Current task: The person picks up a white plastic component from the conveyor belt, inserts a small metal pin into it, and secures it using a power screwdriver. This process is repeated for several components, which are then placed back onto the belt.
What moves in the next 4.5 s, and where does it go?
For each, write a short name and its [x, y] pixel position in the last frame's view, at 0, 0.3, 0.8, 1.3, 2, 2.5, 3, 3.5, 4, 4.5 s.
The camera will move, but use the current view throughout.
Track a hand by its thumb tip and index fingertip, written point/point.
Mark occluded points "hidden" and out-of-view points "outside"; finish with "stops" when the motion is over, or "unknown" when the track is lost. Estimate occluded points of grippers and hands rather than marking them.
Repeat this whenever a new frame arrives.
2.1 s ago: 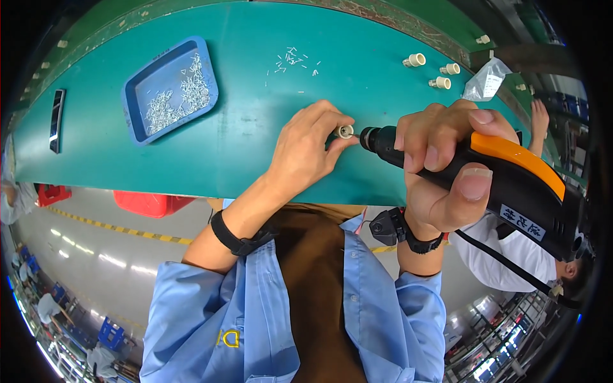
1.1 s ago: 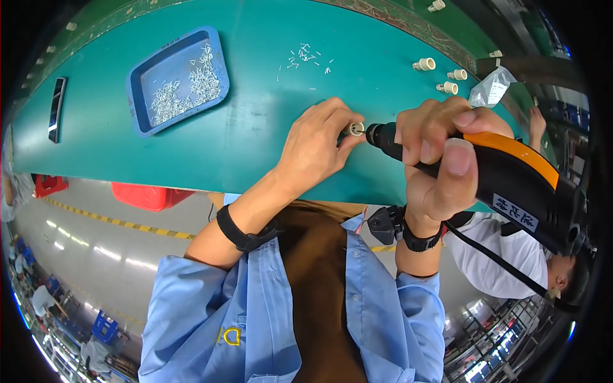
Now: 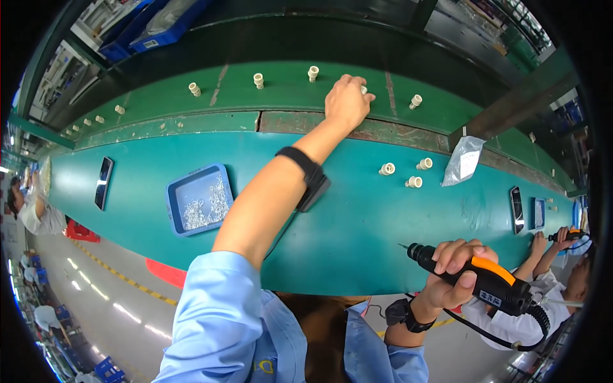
black and orange power screwdriver: [471, 275] [470, 271] [456, 272] [462, 298] [393, 226] [378, 216] [415, 282] [414, 294] [400, 296] [384, 282]
white plastic component: [363, 90] [378, 97] stops
white plastic component: [313, 73] [313, 73] [326, 72] [355, 146] [331, 247] [334, 244] stops
left hand: [366, 95]/[359, 86] [316, 91]/[308, 81] [329, 79]/[327, 68] [352, 155]/[359, 140] [331, 249]/[335, 241] [336, 250]/[338, 234] [329, 244]/[327, 227] [328, 249]/[330, 244] [336, 250]/[330, 236] [333, 247]/[332, 233]
right hand: [471, 281]/[478, 245] [464, 279]/[471, 244] [439, 274]/[452, 248] [450, 296]/[458, 260] [399, 216]/[393, 174] [380, 204]/[370, 170] [457, 300]/[455, 244] [463, 329]/[456, 279] [437, 326]/[428, 274] [374, 283]/[390, 227]

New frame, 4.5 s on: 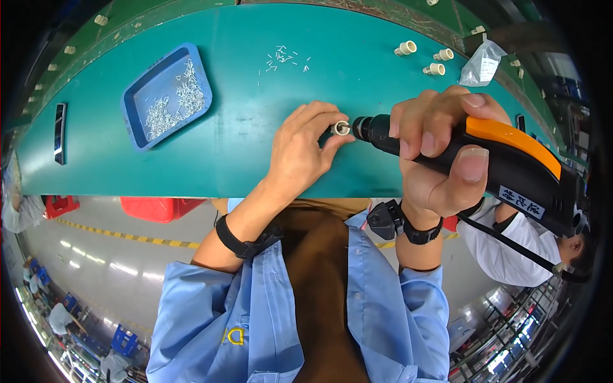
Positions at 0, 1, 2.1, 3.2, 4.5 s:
black and orange power screwdriver: [474, 163] [463, 111] [496, 90] [491, 180] [472, 158]
left hand: [341, 137]/[341, 118] [347, 136]/[340, 119] [339, 126]/[329, 96] [344, 134]/[345, 114] [342, 141]/[340, 122]
right hand: [469, 162]/[471, 83] [391, 89]/[399, 56] [516, 69]/[499, 26] [518, 216]/[526, 128] [436, 161]/[441, 101]

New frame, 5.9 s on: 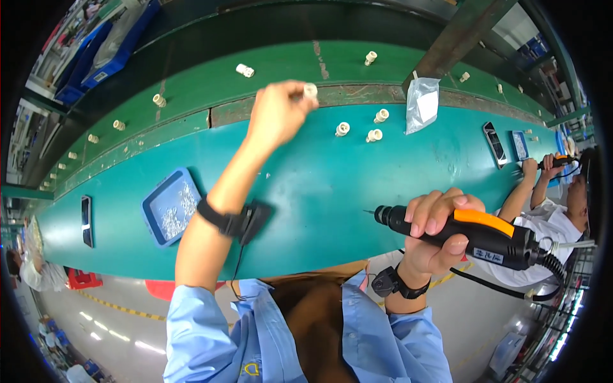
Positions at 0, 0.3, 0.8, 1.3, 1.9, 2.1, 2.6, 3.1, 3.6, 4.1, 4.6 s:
black and orange power screwdriver: [462, 233] [440, 247] [342, 170] [325, 157] [348, 189] [358, 193] [356, 222] [350, 238] [361, 246] [355, 234] [355, 218]
white plastic component: [309, 91] [304, 210] stops
left hand: [311, 104]/[305, 92] [307, 214]/[306, 202] [308, 220]/[304, 201] [281, 204]/[272, 182] [280, 192]/[278, 187] [276, 190]/[276, 184] [286, 201]/[283, 196] [294, 208]/[289, 203] [295, 214]/[286, 211] [312, 214]/[301, 218] [308, 214]/[298, 220]
right hand: [465, 253]/[459, 194] [454, 263]/[445, 203] [325, 163]/[318, 124] [308, 147]/[306, 110] [357, 181]/[339, 133] [374, 186]/[355, 136] [397, 234]/[363, 166] [397, 267]/[356, 196] [395, 269]/[366, 195] [366, 243]/[344, 178] [334, 223]/[328, 171]

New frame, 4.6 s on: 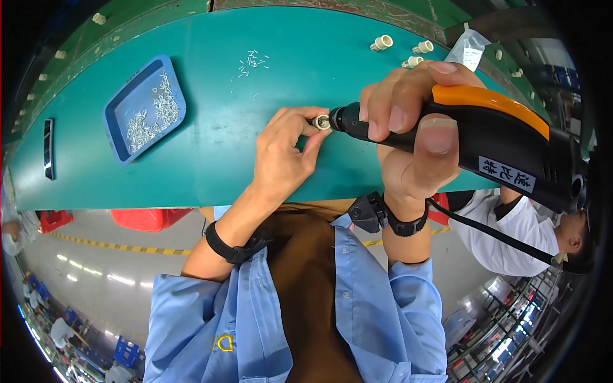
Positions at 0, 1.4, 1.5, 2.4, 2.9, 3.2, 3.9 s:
black and orange power screwdriver: [460, 139] [506, 192] [505, 189] [479, 194] [472, 196] [470, 188] [451, 158]
left hand: [322, 130]/[309, 134] [315, 134]/[315, 129] [303, 136]/[305, 128] [325, 144]/[320, 136] [330, 146]/[323, 136] [334, 136]/[328, 116] [329, 138]/[323, 123]
right hand: [426, 137]/[428, 62] [541, 244]/[556, 156] [542, 242]/[556, 155] [522, 268]/[537, 164] [512, 272]/[525, 162] [503, 263]/[519, 143] [468, 180]/[449, 69]

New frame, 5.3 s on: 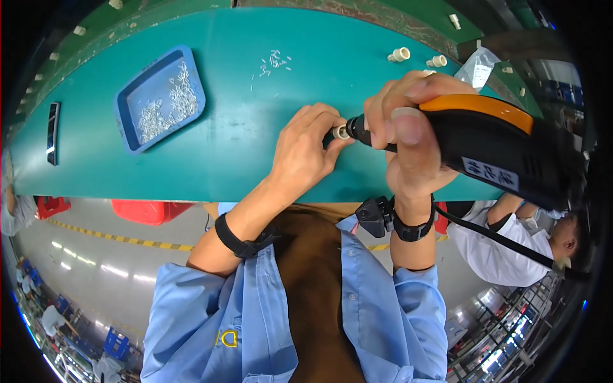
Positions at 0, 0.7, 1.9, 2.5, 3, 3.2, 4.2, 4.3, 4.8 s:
black and orange power screwdriver: [469, 144] [524, 203] [510, 192] [438, 72] [399, 30] [419, 45] [481, 198] [478, 200] [471, 198]
white plastic component: [342, 131] outside outside outside outside outside outside outside hidden
white plastic component: hidden outside outside [336, 144] stops
left hand: [345, 140]/[339, 127] outside outside [337, 150]/[342, 135] [327, 155]/[343, 133] [333, 156]/[344, 128] [328, 138]/[327, 131] [330, 144]/[326, 136] [340, 151]/[335, 132]
right hand: [389, 124]/[411, 82] [525, 206]/[524, 165] [516, 194]/[517, 153] [453, 51]/[438, 13] [374, 3]/outside [402, 17]/outside [531, 256]/[548, 175] [529, 263]/[546, 180] [507, 248]/[516, 157]

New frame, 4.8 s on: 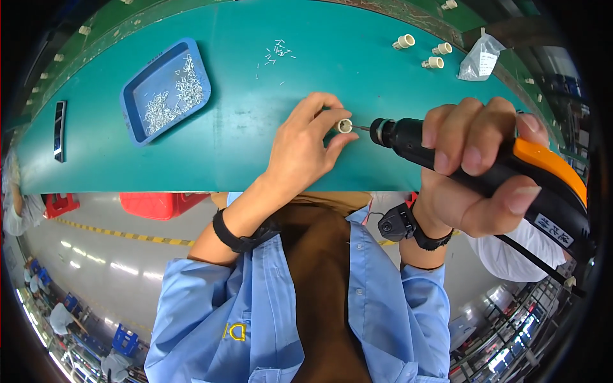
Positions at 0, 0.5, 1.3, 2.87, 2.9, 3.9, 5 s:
black and orange power screwdriver: [488, 172] [476, 145] [453, 98] [446, 54] [448, 55] [489, 130] [474, 160]
left hand: [350, 137]/[344, 117] [348, 135]/[343, 117] [350, 133]/[343, 116] [312, 111]/[299, 83] [308, 104]/[296, 78] [325, 107]/[323, 97] [348, 138]/[335, 123]
right hand: [527, 227]/[531, 125] [483, 152]/[454, 60] [385, 80]/[398, 43] [429, 15]/outside [429, 16]/outside [528, 140]/[520, 60] [505, 205]/[507, 96]

